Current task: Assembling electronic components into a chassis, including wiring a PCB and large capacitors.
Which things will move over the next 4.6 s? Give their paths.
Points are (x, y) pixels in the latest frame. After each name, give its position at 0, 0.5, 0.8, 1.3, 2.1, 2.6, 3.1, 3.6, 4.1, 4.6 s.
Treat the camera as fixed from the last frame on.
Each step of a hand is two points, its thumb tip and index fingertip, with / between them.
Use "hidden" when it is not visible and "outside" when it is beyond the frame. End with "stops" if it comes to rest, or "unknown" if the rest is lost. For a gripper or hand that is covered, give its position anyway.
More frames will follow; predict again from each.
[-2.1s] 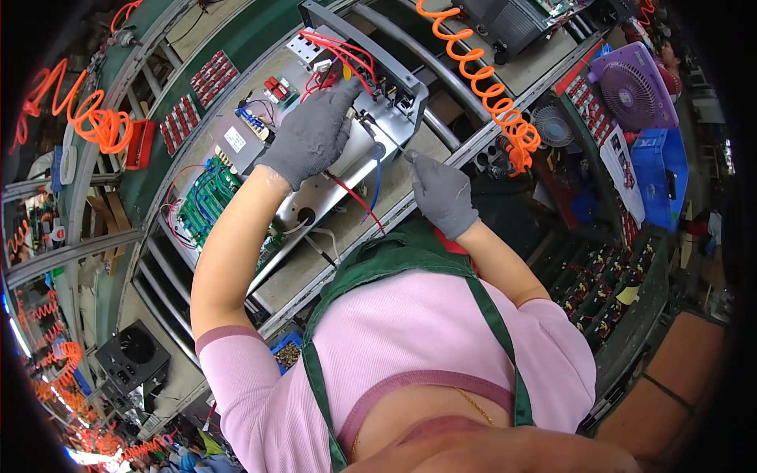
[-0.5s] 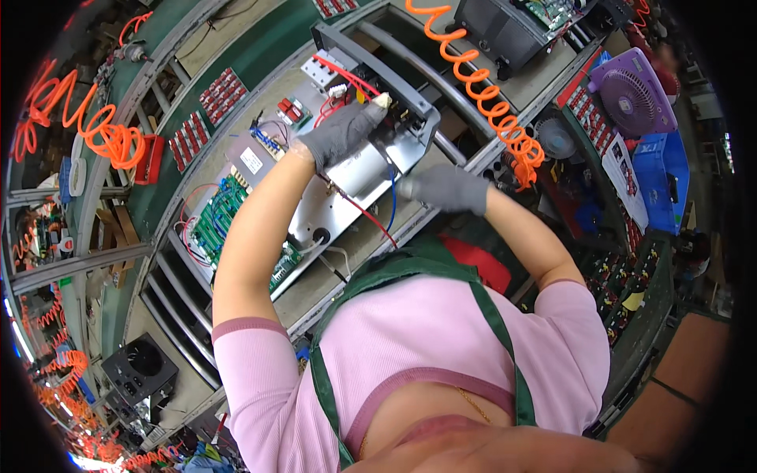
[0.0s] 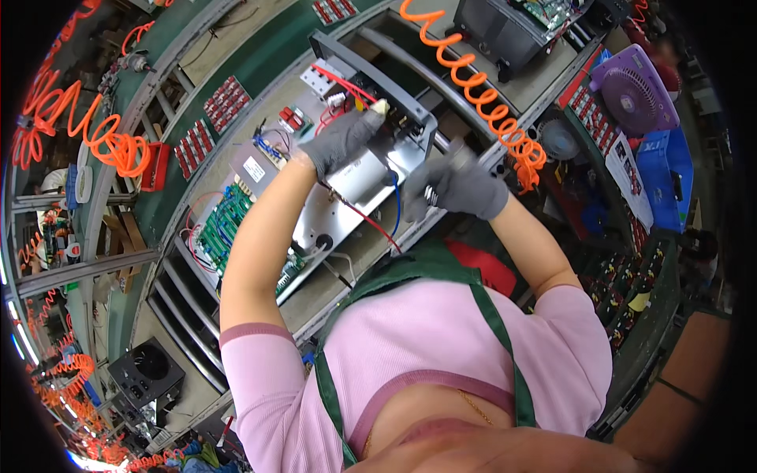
metal socket wrench: (408, 181) (403, 184) (409, 182) (405, 187) (407, 187) (407, 186) (389, 165) (398, 175) stops
left hand: (383, 109)/(385, 137) (381, 110)/(386, 136) (377, 113)/(385, 142) (373, 112)/(380, 132) (370, 108)/(378, 127) stops
right hand: (415, 165)/(405, 202) (405, 192)/(409, 207) (411, 170)/(403, 204) (408, 187)/(408, 203) (401, 172)/(404, 203) (407, 170)/(409, 208) (402, 188)/(394, 177) (405, 163)/(405, 209) (416, 165)/(416, 208) (401, 185)/(417, 215)

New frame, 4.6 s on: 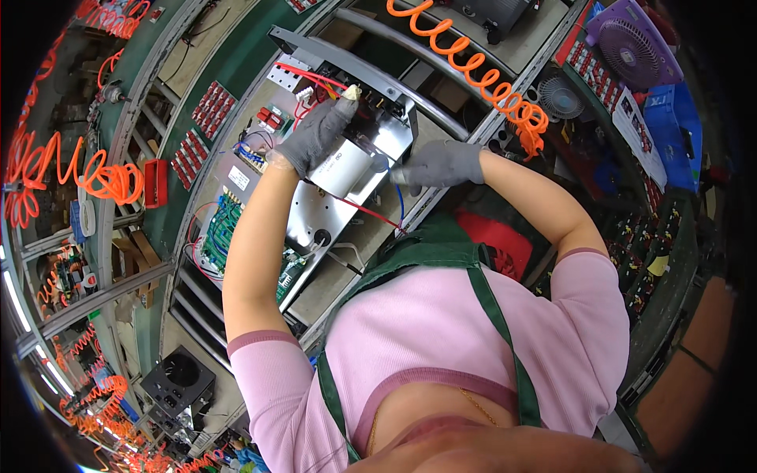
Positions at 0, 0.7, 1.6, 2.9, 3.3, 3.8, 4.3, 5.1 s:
metal chassis with green circuit board: (292, 182) (292, 182) (292, 182) (292, 182) (292, 182) (292, 182) (295, 197) (315, 215)
metal socket wrench: (390, 164) (393, 167) (395, 167) (389, 153) (291, 15) hidden hidden hidden
left hand: (346, 99)/(358, 114) (348, 98)/(359, 113) (350, 113)/(361, 104) (372, 109)/(369, 122) (342, 191)/(336, 143) (215, 323)/(209, 315) (290, 317)/(275, 313) (261, 311)/(254, 310)
right hand: (390, 171)/(414, 198) (399, 167)/(416, 190) (405, 190)/(415, 200) (410, 182)/(402, 181) (377, 36)/(317, 21) (151, 46)/(158, 40) (362, 98)/(321, 50) (397, 131)/(379, 77)

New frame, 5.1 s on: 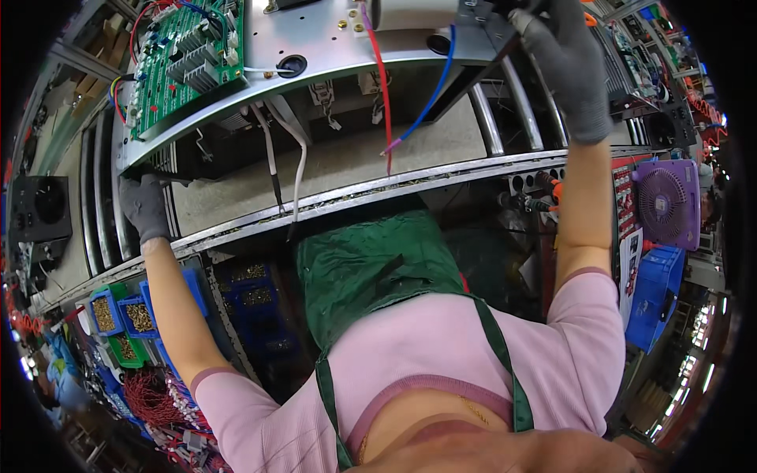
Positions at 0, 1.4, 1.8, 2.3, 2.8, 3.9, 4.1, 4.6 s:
blue capacitor lead: (435, 95) (477, 4) (459, 19) (440, 44) (425, 65) (435, 50) stops
red capacitor lead: (383, 89) (383, 89) (383, 89) (383, 89) (395, 72) (425, 38) (427, 73) (427, 83)
white sleeved cable with black tip: (271, 160) (271, 160) (271, 160) (271, 160) (271, 160) (271, 160) (271, 160) (271, 141)
left hand: (146, 171)/(140, 167) (159, 169)/(155, 169) (386, 86)/(397, 77) (421, 72)/(408, 80) (409, 120)/(407, 111) (405, 81)/(401, 85) (410, 120)/(398, 113) (273, 150)/(272, 154)
right hand: (523, 16)/outside (440, 13)/(445, 21) (426, 32)/(439, 37) (450, 32)/(455, 27) (423, 123)/(433, 118) (444, 44)/(439, 23) (438, 47)/(428, 32) (322, 163)/(318, 157)

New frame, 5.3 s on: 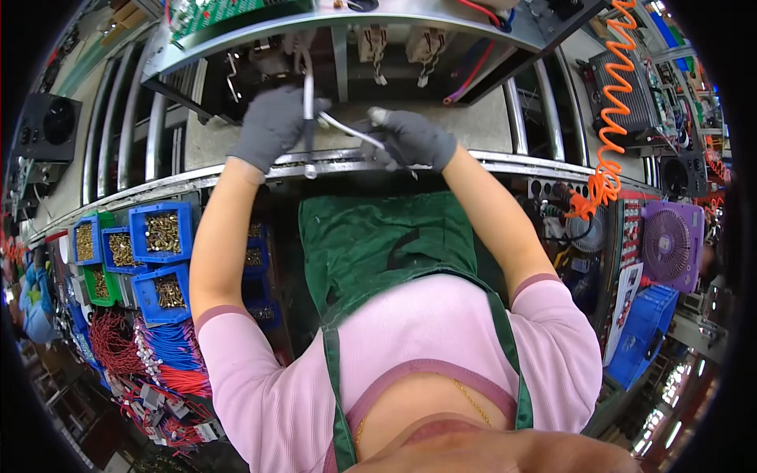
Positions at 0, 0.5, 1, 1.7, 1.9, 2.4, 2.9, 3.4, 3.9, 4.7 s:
white sleeved cable with black tip: (349, 130) (337, 103) (354, 93) (360, 90) (362, 89) (366, 87) (363, 90) (398, 89) (391, 87) (382, 95)
left hand: (310, 115)/(328, 103) (282, 110)/(278, 109) (283, 104)/(282, 99) (327, 82)/(317, 60) (362, 80)/(321, 54) (359, 65)/(332, 46) (351, 64)/(319, 38) (352, 67)/(316, 38) (350, 65)/(318, 47) (316, 111)/(333, 86)
right hand: (370, 114)/(359, 139) (391, 122)/(394, 119) (362, 96)/(357, 76) (357, 96)/(351, 77) (361, 93)/(362, 85) (398, 105)/(389, 94) (389, 109)/(382, 94) (452, 122)/(450, 114) (423, 86)/(424, 86) (347, 151)/(342, 121)

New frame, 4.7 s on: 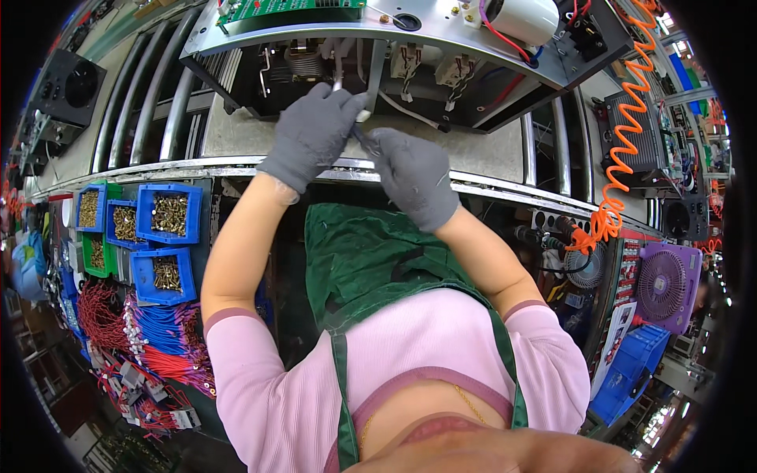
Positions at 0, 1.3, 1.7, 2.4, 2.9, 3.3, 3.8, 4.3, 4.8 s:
white sleeved cable with black tip: (349, 118) (345, 80) (373, 80) (420, 101) (386, 78) (356, 61) stops
twisted red and black wire: hidden hidden hidden hidden hidden hidden hidden (84, 305) (38, 350)
left hand: (342, 120)/(361, 98) (353, 82)/(322, 65) (392, 84)/(331, 44) (396, 84)/(384, 87) (388, 96)/(361, 62) (115, 284)/(106, 281) (112, 284)/(103, 276) (83, 301)/(84, 299) unknown
right hand: (368, 163)/(368, 133) (387, 98)/(387, 93) (392, 95)/(390, 90) (435, 93)/(429, 85) (401, 103)/(405, 92) (422, 137)/(426, 131) (408, 151)/(408, 146) (406, 150)/(405, 145) (403, 155)/(402, 150)

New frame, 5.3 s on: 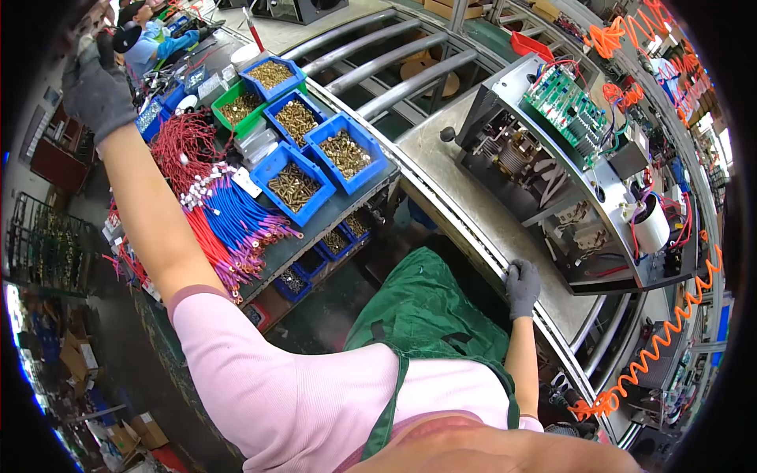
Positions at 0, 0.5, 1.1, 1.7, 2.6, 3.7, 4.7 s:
twisted red and black wire: (101, 57) (455, 157) (503, 189) (490, 188) (584, 197) (580, 206) hidden
left hand: (100, 38)/(103, 33) (443, 136)/(447, 118) (459, 129)/(450, 104) (451, 120)/(424, 78) (581, 204)/(585, 208) (575, 225)/(576, 223) (558, 154)/(547, 140)
right hand: (513, 265)/(515, 262) (481, 250)/(500, 205) (534, 237)/(546, 226) (543, 235)/(547, 219) (601, 196)/(591, 180) (598, 189)/(599, 185) (565, 257)/(576, 243)

